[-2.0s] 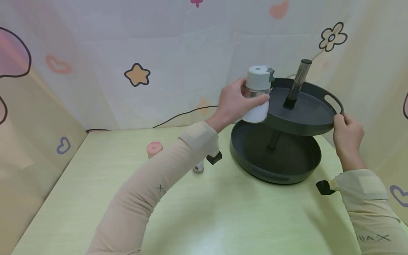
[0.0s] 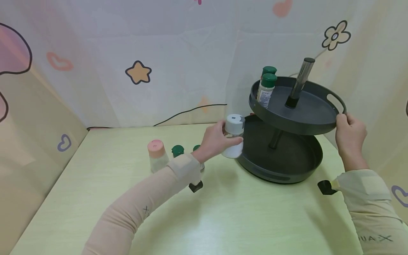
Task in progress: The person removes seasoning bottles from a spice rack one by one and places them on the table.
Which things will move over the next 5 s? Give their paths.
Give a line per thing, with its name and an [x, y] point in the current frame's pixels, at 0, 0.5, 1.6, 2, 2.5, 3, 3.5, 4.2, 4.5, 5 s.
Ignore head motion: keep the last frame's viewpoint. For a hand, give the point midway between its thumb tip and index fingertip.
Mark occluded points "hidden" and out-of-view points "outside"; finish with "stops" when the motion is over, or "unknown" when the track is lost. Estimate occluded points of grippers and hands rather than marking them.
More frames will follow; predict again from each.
white-capped salt dispenser: [233, 136] [233, 144] [229, 155] [227, 157] [227, 159] stops
left hand: [235, 132] [234, 139] [230, 149] [229, 151] [228, 152] [228, 152] [227, 148] [220, 147] stops
right hand: [333, 121] [333, 121] [333, 122] [334, 122] [333, 121] [333, 121] [334, 122] [336, 106] [312, 113] [309, 119]

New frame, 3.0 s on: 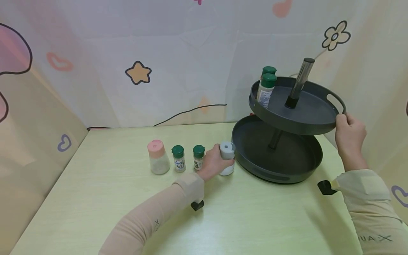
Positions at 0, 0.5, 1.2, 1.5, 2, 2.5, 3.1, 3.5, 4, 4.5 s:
green-capped red spice bottle: [267, 73] [267, 73] [267, 73] [267, 73] [264, 78] [265, 88] [270, 93] [272, 96] stops
green-capped pale spice bottle: [266, 91] [266, 91] [266, 91] [266, 91] [267, 92] [276, 97] [286, 102] [290, 105] [294, 106] [294, 106]
left hand: [228, 152] [227, 148] [220, 147] stops
right hand: [332, 121] [334, 122] [335, 106] [311, 113] [309, 119] [322, 121] [327, 113] [330, 114] [334, 120] [330, 114]

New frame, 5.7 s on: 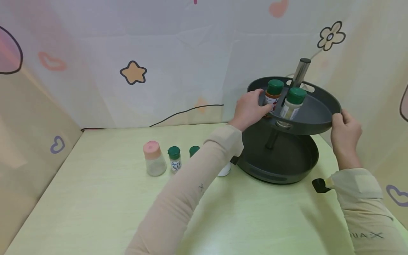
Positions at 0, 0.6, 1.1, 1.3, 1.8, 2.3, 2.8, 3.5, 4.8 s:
green-capped red spice bottle: [272, 97] [272, 97] [271, 93] [270, 89] [263, 79] [246, 89] [227, 105] [194, 122] [128, 136]
left hand: [265, 100] [269, 102] [269, 98] [269, 92] [262, 83] [248, 92] [230, 107] [199, 122] [137, 132]

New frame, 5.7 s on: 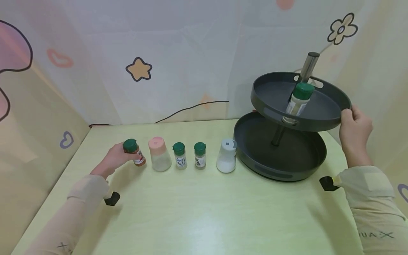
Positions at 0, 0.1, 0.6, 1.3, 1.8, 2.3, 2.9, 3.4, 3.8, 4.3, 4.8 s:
green-capped pale spice bottle: [298, 102] [298, 102] [298, 102] [298, 102] [298, 102] [298, 102] [298, 102] [299, 103] [301, 104] [304, 104] [307, 105]
left hand: [144, 151] [145, 152] [145, 155] [138, 143] [148, 130] [163, 131] [187, 136] [204, 136] [219, 134] [239, 131] [255, 126]
right hand: [337, 115] [337, 116] [338, 116] [337, 115] [337, 115] [339, 108] [321, 109] [321, 113] [323, 113] [328, 111] [332, 110]

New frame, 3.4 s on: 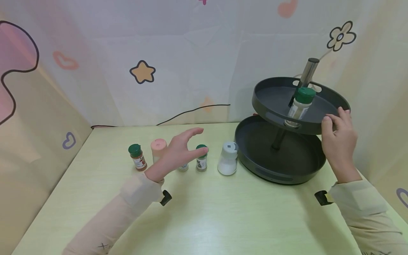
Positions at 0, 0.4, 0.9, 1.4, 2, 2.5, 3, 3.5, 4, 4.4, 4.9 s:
green-capped pale spice bottle: [300, 107] [302, 108] [305, 108] [307, 108] [305, 108] [305, 108] [303, 107] [303, 107] [303, 107] [302, 103] [300, 98]
left hand: [206, 138] [221, 136] [241, 133] [257, 128] [282, 117] [291, 110] [297, 112] [298, 114] [298, 113] [298, 109] [298, 103]
right hand: [321, 117] [323, 116] [328, 115] [331, 113] [331, 114] stops

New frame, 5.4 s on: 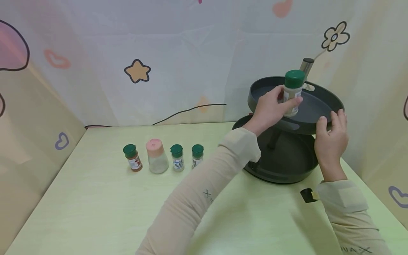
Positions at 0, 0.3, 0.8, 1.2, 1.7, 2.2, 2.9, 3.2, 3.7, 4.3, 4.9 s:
green-capped pale spice bottle: [292, 93] [289, 92] [278, 97] [272, 104] [260, 111] [247, 116] [233, 122] [225, 125] [213, 128] [194, 129] [176, 132]
left hand: [292, 98] [289, 97] [279, 102] [272, 108] [261, 113] [250, 118] [236, 123] [229, 126] [218, 130] [200, 131] [184, 133]

